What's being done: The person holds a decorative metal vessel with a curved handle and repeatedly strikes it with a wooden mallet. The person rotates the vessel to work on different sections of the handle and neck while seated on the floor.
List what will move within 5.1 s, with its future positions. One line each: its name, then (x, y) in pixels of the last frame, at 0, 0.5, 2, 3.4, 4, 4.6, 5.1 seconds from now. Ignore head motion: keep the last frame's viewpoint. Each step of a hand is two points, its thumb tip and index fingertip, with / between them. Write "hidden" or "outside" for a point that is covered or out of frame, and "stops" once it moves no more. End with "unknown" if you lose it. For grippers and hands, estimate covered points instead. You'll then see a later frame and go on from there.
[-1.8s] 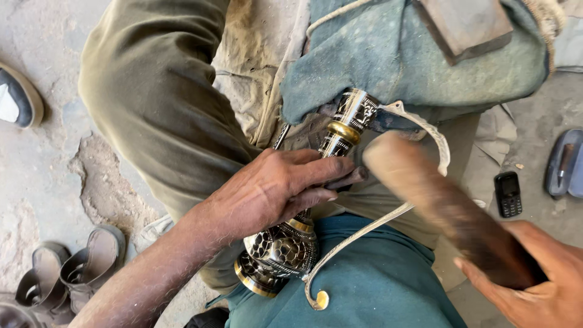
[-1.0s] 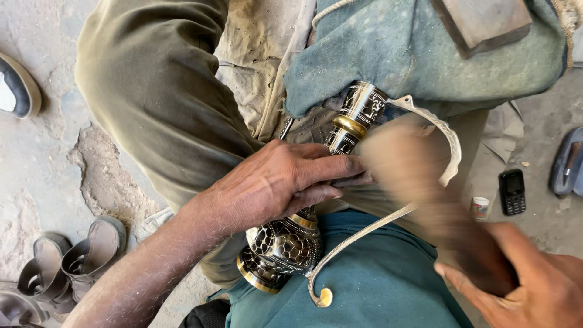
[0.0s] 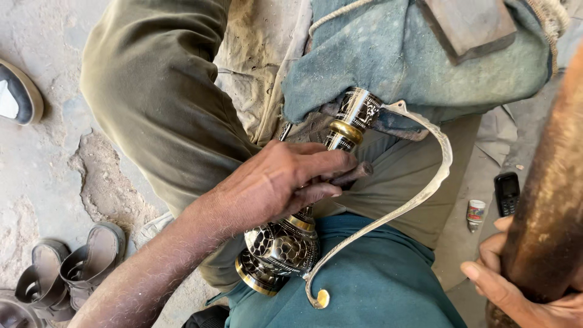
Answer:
wooden stick mallet: (551, 196) (550, 250) (536, 64) (464, 143) (492, 128) (487, 175) (474, 171)
small metal punch: (353, 174) (356, 171) (317, 154) (317, 152) (315, 157) (327, 167) (331, 165)
left hand: (343, 199)/(358, 166) (340, 191)/(354, 160) (319, 184)/(317, 144) (319, 181)/(320, 139) (317, 182)/(320, 143) (325, 195)/(330, 158) (328, 193)/(337, 155)
right hand: (472, 272)/(497, 240) (464, 249)/(481, 237) (513, 183)/(526, 176) (526, 191)/(516, 154) (517, 197)/(516, 165) (546, 220)/(547, 203) (532, 213)/(537, 176)

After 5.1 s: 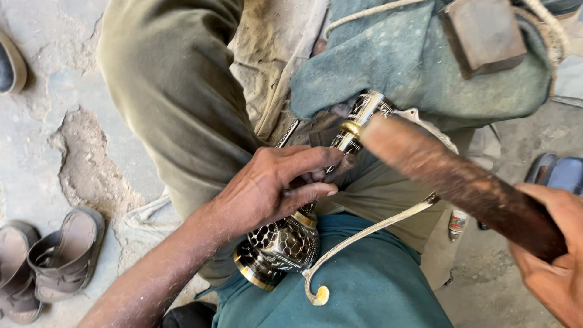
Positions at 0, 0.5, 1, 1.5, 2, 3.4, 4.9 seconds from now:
ornate metal ewer with curved handle: (310, 204) (317, 205) (332, 199) (334, 189) (324, 189) (330, 187) (321, 187)
wooden stick mallet: (465, 185) (475, 185) (513, 268) (513, 206) (539, 191) (513, 159) (484, 188)
small metal punch: (341, 168) (338, 181) (299, 145) (409, 135) (411, 138) (413, 132) (406, 135)
left hand: (336, 195)/(347, 158) (333, 202)/(343, 174) (309, 169)/(307, 134) (395, 153)/(417, 125) (380, 154)/(411, 130) (390, 149)/(423, 121) (386, 151)/(418, 119)
right hand: (514, 229)/(521, 194) (508, 228)/(532, 201) (445, 248)/(479, 241) (433, 234)/(443, 227) (466, 235)/(487, 214) (509, 223)/(522, 190) (516, 226)/(523, 202)

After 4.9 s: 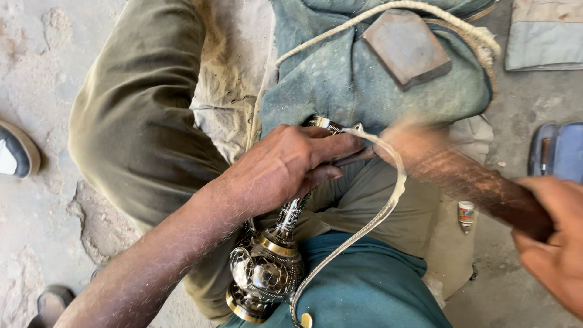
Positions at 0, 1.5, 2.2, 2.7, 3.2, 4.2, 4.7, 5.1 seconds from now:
wooden stick mallet: (469, 182) (480, 135) (456, 141) (445, 155) (460, 139) (481, 140) (445, 159) (533, 145)
small metal punch: (355, 157) (326, 135) (335, 141) (334, 145) (335, 146) (338, 151) (339, 156) (361, 155)
left hand: (340, 175)/(362, 139) (325, 165)/(327, 128) (331, 170)/(339, 132) (329, 171)/(335, 135) (329, 173)/(340, 135) (330, 172)/(341, 138) (330, 174)/(345, 144) (348, 173)/(362, 147)
right hand: (509, 217)/(511, 191) (509, 190)/(512, 162) (496, 198)/(499, 160) (485, 187)/(489, 156) (479, 189)/(491, 155) (492, 184)/(499, 164) (505, 192)/(507, 172) (477, 204)/(490, 192)

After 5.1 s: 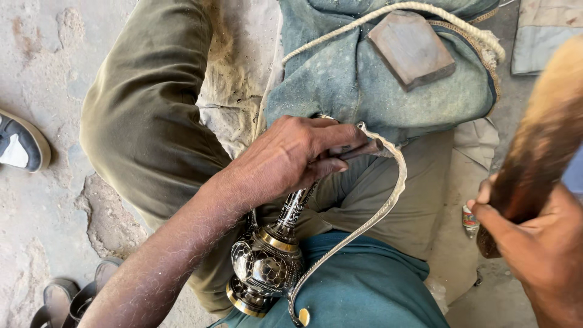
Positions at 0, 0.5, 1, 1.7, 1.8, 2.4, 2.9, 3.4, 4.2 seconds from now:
ornate metal ewer with curved handle: (287, 219) (292, 219) (289, 219) (286, 217) (287, 217) (294, 220) (297, 212) stops
wooden stick mallet: (537, 146) (470, 152) (535, 185) (531, 185) (446, 157) (505, 194) (496, 170) (454, 187) (571, 231)
small metal punch: (361, 150) (366, 153) (358, 152) (346, 140) (342, 143) (349, 111) (366, 125) (363, 129) (360, 129)
left hand: (348, 169)/(362, 142) (350, 169)/(378, 139) (346, 169)/(370, 139) (335, 168)/(348, 133) (334, 166)/(347, 136) (345, 142)/(351, 103) (351, 145)/(370, 121) (347, 149)/(359, 121) (352, 145)/(364, 120)
right hand: (479, 205)/(493, 193) (484, 204)/(489, 180) (485, 199)/(501, 191) (520, 177)/(530, 169) (496, 211)/(495, 178) (424, 218)/(431, 215) (428, 243)/(446, 203) (464, 231)/(494, 204) (473, 247)/(497, 221)

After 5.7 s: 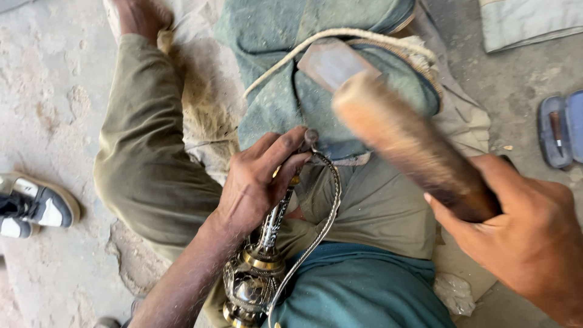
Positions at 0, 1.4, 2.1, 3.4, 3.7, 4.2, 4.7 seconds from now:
wooden stick mallet: (417, 150) (464, 85) (431, 101) (412, 140) (435, 124) (531, 100) (525, 99)
right hand: (434, 196)/(457, 167) (446, 164)/(482, 140) (446, 168)/(473, 137) (461, 184)/(461, 158) (448, 178)/(470, 167) (452, 174)/(470, 172) (452, 143)/(465, 140)

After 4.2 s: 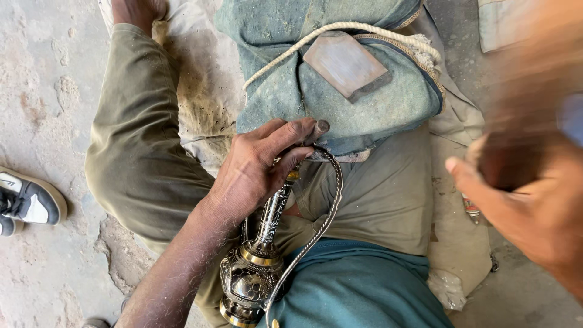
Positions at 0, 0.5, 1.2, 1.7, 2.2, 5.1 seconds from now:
ornate metal ewer with curved handle: (267, 232) (265, 232) (267, 232) (267, 232) (266, 235) (251, 237)
wooden stick mallet: (533, 100) (528, 99) (425, 132) (530, 104) (453, 82) hidden
left hand: (314, 153)/(318, 123) (311, 152)/(313, 120) (312, 155)/(317, 122) (313, 153)/(320, 119) (311, 156)/(322, 115) (261, 239)/(268, 236)
right hand: (453, 173)/(471, 171) (454, 141)/(467, 139) (454, 178)/(463, 148) (460, 153)/(475, 141) (438, 166)/(458, 153) unknown

